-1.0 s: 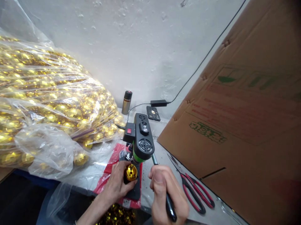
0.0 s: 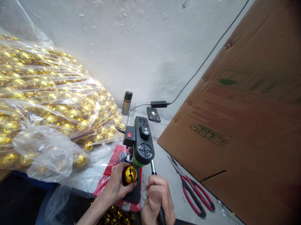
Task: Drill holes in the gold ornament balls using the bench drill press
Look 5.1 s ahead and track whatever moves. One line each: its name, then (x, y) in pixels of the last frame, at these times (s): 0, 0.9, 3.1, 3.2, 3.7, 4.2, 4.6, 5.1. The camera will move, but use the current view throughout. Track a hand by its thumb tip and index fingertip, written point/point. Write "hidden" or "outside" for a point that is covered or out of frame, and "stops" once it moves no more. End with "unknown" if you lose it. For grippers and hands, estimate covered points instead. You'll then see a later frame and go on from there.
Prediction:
gold ornament ball: hidden hidden (110, 151) (114, 158) (127, 172) (130, 174) stops
drill press lever with black grip: (157, 193) (157, 193) (165, 188) (166, 188) (165, 191) (163, 192) (158, 191) (157, 191)
left hand: (131, 182)/(129, 167) (131, 182)/(130, 167) (111, 146)/(112, 144) (114, 153)/(115, 151) (128, 181)/(126, 165) (132, 183)/(132, 165) stops
right hand: (155, 187)/(144, 198) (154, 189)/(144, 197) (159, 171)/(151, 189) (159, 170)/(152, 188) (158, 175)/(151, 190) (157, 176)/(148, 193) (155, 183)/(144, 198) (156, 186)/(145, 199)

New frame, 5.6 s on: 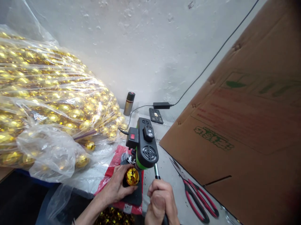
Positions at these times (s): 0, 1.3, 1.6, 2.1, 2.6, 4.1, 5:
gold ornament ball: (133, 177) (134, 176) (126, 195) hidden hidden hidden hidden
gold ornament ball: hidden hidden hidden hidden (115, 145) (132, 177) (132, 178)
drill press lever with black grip: (160, 196) (156, 193) (158, 194) (163, 194) (169, 194) (160, 195) (160, 197)
left hand: (133, 187)/(134, 168) (134, 187)/(134, 168) (125, 204)/(125, 180) (112, 136)/(113, 136) (116, 141)/(117, 142) (133, 185)/(134, 172) (133, 185)/(134, 170)

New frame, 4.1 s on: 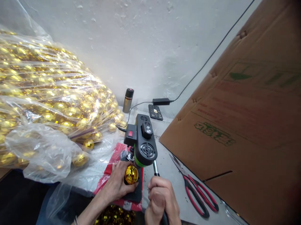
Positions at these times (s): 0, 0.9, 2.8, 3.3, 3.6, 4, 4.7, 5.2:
gold ornament ball: hidden hidden hidden (108, 141) (121, 161) (128, 171) (130, 172) (131, 173)
drill press lever with black grip: (159, 194) (159, 196) hidden hidden (167, 194) (165, 196) (166, 197) (160, 195)
left hand: (133, 183)/(133, 169) (133, 182)/(133, 167) (100, 147)/(104, 141) (110, 141)/(107, 136) (124, 161)/(122, 154) (130, 178)/(126, 162) (133, 179)/(130, 165) (133, 181)/(132, 166)

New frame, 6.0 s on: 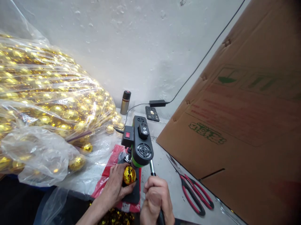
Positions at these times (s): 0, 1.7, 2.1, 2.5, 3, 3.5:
gold ornament ball: (87, 148) (87, 148) (87, 148) (91, 150) (105, 152) (112, 165)
left hand: (130, 182)/(130, 167) (130, 191)/(130, 169) (100, 160)/(104, 155) (91, 154)/(93, 146) (106, 150)/(107, 144) (113, 159)/(114, 159)

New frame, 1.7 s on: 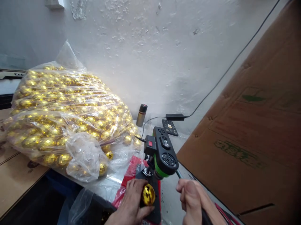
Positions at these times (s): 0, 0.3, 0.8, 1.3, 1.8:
gold ornament ball: (109, 155) (109, 155) (112, 158) (128, 162) (134, 175)
left hand: (149, 211)/(148, 185) (120, 169)/(123, 165) (110, 162)/(113, 154) (127, 159)/(126, 154) (132, 170)/(133, 171)

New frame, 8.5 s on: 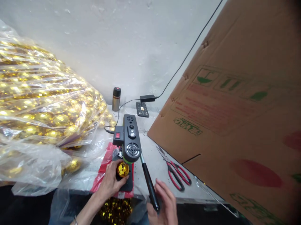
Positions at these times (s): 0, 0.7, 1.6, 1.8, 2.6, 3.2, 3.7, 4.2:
gold ornament ball: (123, 169) (124, 171) (124, 171) (124, 171) (125, 170) (121, 184) hidden hidden
drill press lever with black grip: (149, 182) (144, 186) (144, 186) (143, 186) (139, 187) (147, 179) stops
left hand: (126, 175)/(123, 163) (126, 176)/(123, 165) (126, 176)/(123, 165) (126, 176)/(123, 165) (126, 175)/(123, 163) (122, 190)/(115, 167) unknown
right hand: (148, 200)/(150, 187) (143, 188)/(134, 192) (143, 187)/(133, 192) (143, 187)/(133, 192) (137, 187)/(130, 189) (146, 171)/(137, 184) unknown

